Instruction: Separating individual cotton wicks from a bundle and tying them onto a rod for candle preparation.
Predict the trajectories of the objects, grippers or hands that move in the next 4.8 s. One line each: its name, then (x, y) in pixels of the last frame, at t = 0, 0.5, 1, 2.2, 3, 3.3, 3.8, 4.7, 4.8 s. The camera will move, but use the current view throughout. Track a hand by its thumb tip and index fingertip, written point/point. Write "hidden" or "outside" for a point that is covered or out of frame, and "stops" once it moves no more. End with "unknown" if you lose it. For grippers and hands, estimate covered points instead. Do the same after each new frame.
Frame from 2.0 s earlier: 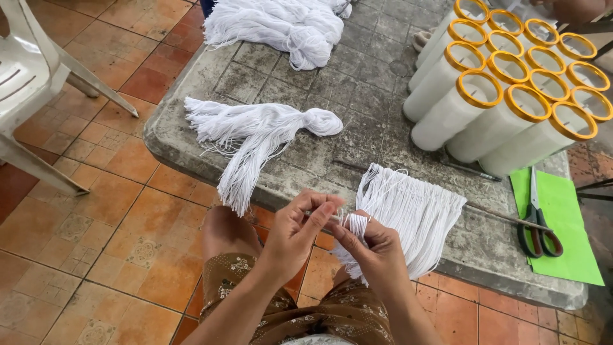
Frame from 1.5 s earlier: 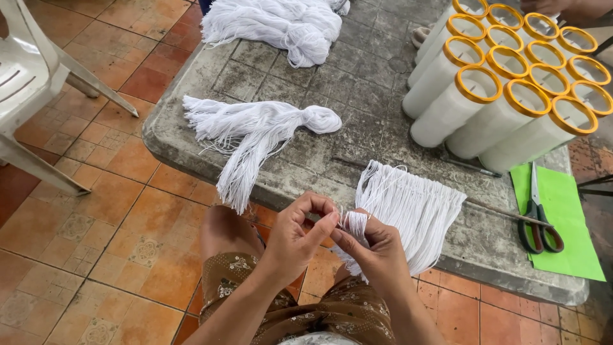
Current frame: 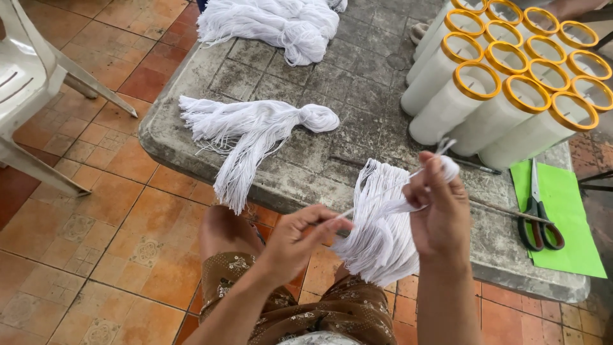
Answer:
small bunch of looped white wicks: (436, 174) (448, 200) (382, 193) (398, 202) (372, 206) (360, 250) (370, 207) (376, 203) (374, 199)
left hand: (336, 224)/(349, 226) (257, 174)/(258, 176) (336, 195)/(340, 194) (360, 227)/(348, 224) (344, 200)/(344, 202) (350, 203)/(353, 199) (344, 202)/(338, 203) (348, 209)/(348, 200) (349, 207)/(352, 207)
right hand: (435, 165)/(421, 163) (495, 175)/(483, 180) (336, 205)/(338, 192) (362, 205)/(363, 205) (358, 210)/(351, 206) (357, 202)/(352, 206) (353, 207)/(349, 214) (365, 202)/(352, 200) (362, 209)/(352, 207)

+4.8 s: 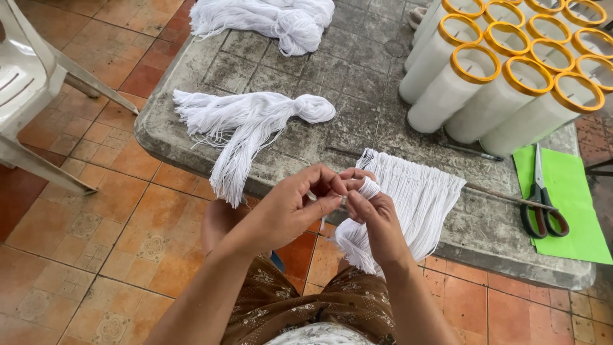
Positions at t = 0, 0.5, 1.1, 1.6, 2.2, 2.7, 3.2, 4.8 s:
thin rod hung with white wicks: (414, 194) (414, 194) (414, 194) (414, 194) (408, 200) (349, 210) (288, 215) (416, 216)
small bunch of looped white wicks: (368, 190) (370, 185) (362, 187) (383, 185) (573, 326) (510, 243) (477, 221) hidden
left hand: (338, 198)/(341, 197) (328, 186)/(336, 182) (352, 205)/(346, 198) (366, 213)/(353, 197) (349, 159)/(361, 147) (277, 195)/(264, 180) (227, 206)/(204, 202) (390, 178)/(366, 164)
right hand: (355, 200)/(345, 199) (332, 192)/(333, 190) (381, 169)/(346, 146) (372, 181)/(350, 186) (577, 340)/(561, 341) (525, 237)/(517, 240) (494, 217)/(480, 216) (388, 250)/(387, 243)

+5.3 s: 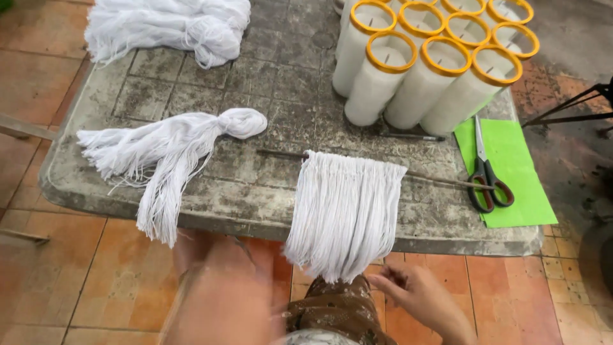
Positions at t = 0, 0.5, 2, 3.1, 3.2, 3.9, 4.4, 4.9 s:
knotted bundle of white cotton wicks: (170, 146) (170, 146) (163, 139) (160, 156) (161, 155) (139, 144) (154, 139) (154, 139)
single white cotton wick: hidden hidden hidden hidden hidden (218, 290) (286, 161) (204, 182)
right hand: (367, 279)/(381, 295) (268, 194)/(270, 186) (238, 157)/(232, 158) (239, 186)/(245, 172) (237, 183)/(244, 174) (249, 250)/(240, 244) (356, 143)/(357, 134) (227, 187)/(230, 177)

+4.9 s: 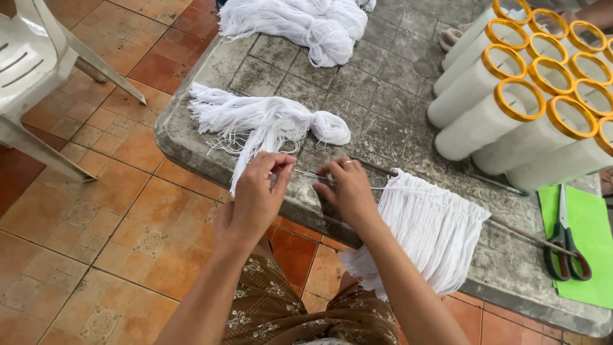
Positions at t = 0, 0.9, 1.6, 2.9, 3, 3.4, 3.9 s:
single white cotton wick: (308, 174) (344, 200) (372, 186) (376, 245) (379, 247) (375, 259) (397, 232)
left hand: (290, 168)/(295, 164) (343, 193)/(342, 186) (298, 193)/(303, 201) (401, 240)/(411, 230) (403, 241)/(414, 232) (398, 243)/(398, 236) (408, 252)/(399, 240)
right hand: (319, 184)/(325, 176) (337, 215)/(353, 209) (453, 173)/(466, 181) (412, 247)/(411, 232) (415, 249)/(413, 243) (401, 242)/(402, 241) (397, 224)/(398, 220)

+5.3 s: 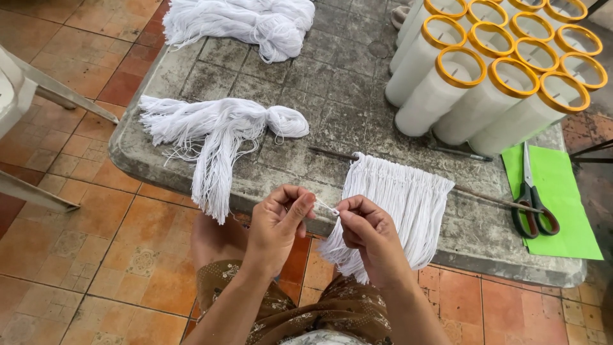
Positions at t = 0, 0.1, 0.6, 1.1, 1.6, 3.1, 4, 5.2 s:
single white cotton wick: (327, 207) (326, 208) (327, 206) (318, 203) (332, 201) hidden (439, 159) (341, 154)
single white cotton wick: hidden hidden hidden hidden hidden (287, 167) (350, 179) (298, 166)
left hand: (311, 200)/(311, 203) (312, 199)/(313, 204) (320, 206)/(320, 217) (313, 203)/(307, 205) (326, 224)/(318, 228) (261, 141)/(270, 136) (286, 178)/(296, 175) (271, 170)/(268, 172)
right hand: (343, 214)/(340, 215) (339, 213)/(337, 215) (345, 209)/(328, 213) (316, 219)/(318, 226) (349, 179)/(312, 168) (306, 199)/(314, 198) (419, 156)/(425, 153) (322, 170)/(328, 169)

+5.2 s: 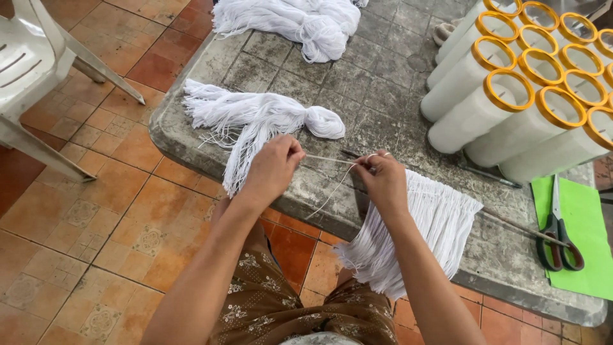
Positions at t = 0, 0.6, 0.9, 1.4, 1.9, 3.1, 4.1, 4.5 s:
single white cotton wick: (374, 155) (385, 156) (396, 161) (421, 173) (404, 180) (403, 189) (494, 178) (387, 181)
single white cotton wick: (330, 161) (346, 191) (355, 186) (341, 191) (357, 186) (358, 203) (382, 171) (348, 184)
left hand: (305, 162)/(301, 163) (333, 223)/(322, 212) (325, 210)/(317, 210) (316, 162)/(316, 161) (349, 181)/(359, 168) (366, 186)/(363, 191) (318, 185)/(330, 190) (331, 184)/(335, 182)
right hand: (353, 169)/(359, 168) (363, 166)/(368, 163) (402, 159)/(403, 149) (405, 183)/(391, 158) (357, 193)/(359, 173) (357, 198)/(360, 192) (453, 157)/(455, 161) (352, 197)/(360, 194)

